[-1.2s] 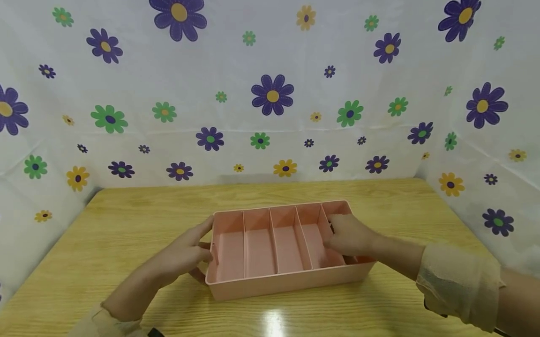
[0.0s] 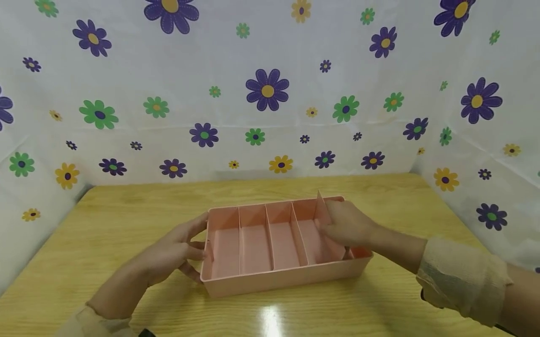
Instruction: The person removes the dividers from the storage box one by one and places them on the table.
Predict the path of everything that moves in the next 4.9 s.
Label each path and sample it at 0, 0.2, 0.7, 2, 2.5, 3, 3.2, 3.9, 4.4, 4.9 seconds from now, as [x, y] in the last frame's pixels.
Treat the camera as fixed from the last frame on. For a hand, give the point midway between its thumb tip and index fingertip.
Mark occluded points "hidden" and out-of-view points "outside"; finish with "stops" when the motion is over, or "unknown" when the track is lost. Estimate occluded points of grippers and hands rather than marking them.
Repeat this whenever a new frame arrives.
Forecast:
pink plastic divider: [330, 229] [330, 224] [334, 212] [381, 176] [372, 202] [375, 208] [375, 207] [366, 190] [361, 184] [362, 184]
right hand: [305, 215] [309, 213] [315, 202] [353, 170] [347, 198] [346, 205] [344, 207] [337, 193] [333, 185] [336, 177]

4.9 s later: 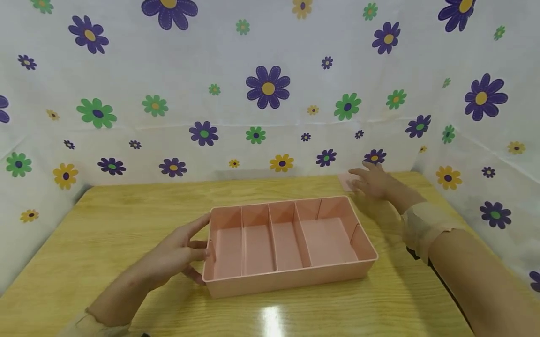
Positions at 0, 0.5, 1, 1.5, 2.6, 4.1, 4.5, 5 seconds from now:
pink plastic divider: [302, 234] [302, 234] [302, 234] [304, 233] [306, 217] [374, 158] [384, 177] [377, 208]
right hand: [337, 175] [328, 165] [288, 221] [293, 240] [294, 217] [353, 149] [359, 178] [351, 203]

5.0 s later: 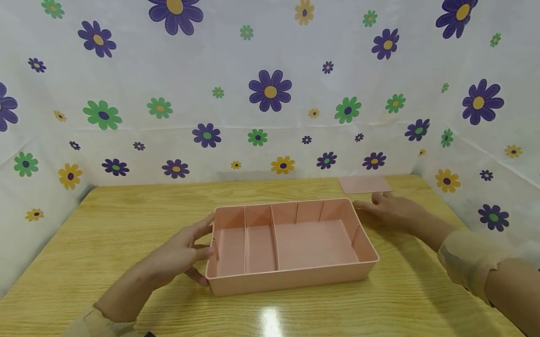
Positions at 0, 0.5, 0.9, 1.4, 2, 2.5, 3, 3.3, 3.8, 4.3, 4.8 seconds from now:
pink storage box: [291, 246] [285, 247] [274, 244] stops
pink plastic divider: [274, 237] [274, 237] [274, 237] [274, 237] [274, 237] [274, 237] [274, 237] [274, 237] [274, 237] [274, 237] [254, 235]
left hand: [215, 225] [208, 225] [199, 224] stops
right hand: [351, 205] [352, 210] [350, 207] [346, 206] [348, 205] [346, 206] [350, 198] [350, 179] [295, 192] [256, 227] [246, 246]

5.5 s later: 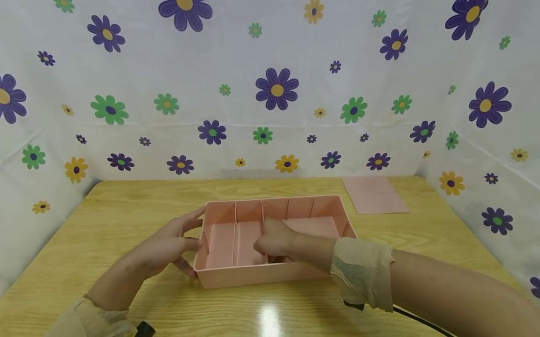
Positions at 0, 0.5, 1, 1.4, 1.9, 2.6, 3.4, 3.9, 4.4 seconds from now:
pink plastic divider: [264, 231] [264, 228] [265, 219] [265, 208] [285, 184] [343, 163] [376, 201] [386, 222] [392, 234]
right hand: [259, 242] [255, 236] [257, 225] [257, 217] [271, 192] [326, 160] [367, 203] [374, 223] [374, 232]

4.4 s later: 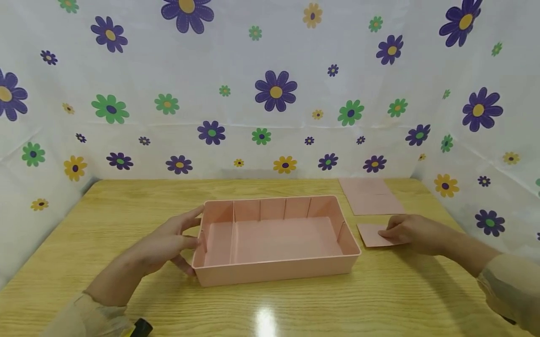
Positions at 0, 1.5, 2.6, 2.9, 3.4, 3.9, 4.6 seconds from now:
pink plastic divider: [387, 234] [388, 232] [368, 225] stops
right hand: [370, 233] [372, 231] [377, 214] [355, 202] [272, 212] [224, 234] [228, 249]

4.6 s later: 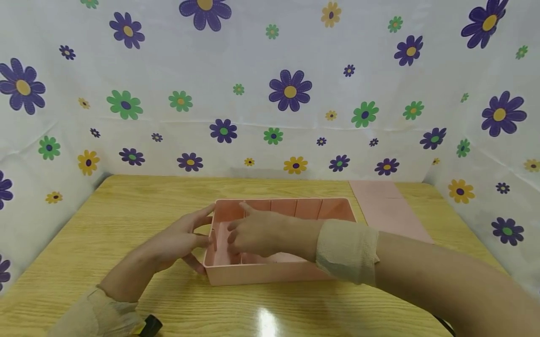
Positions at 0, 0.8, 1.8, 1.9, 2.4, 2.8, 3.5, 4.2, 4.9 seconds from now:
pink plastic divider: [242, 233] [243, 229] [266, 211] [272, 211] [294, 192] [344, 193] [400, 216] [412, 261] [416, 280]
right hand: [239, 248] [239, 243] [254, 212] [258, 210] [280, 185] [316, 184] [368, 210] [379, 255] [386, 270]

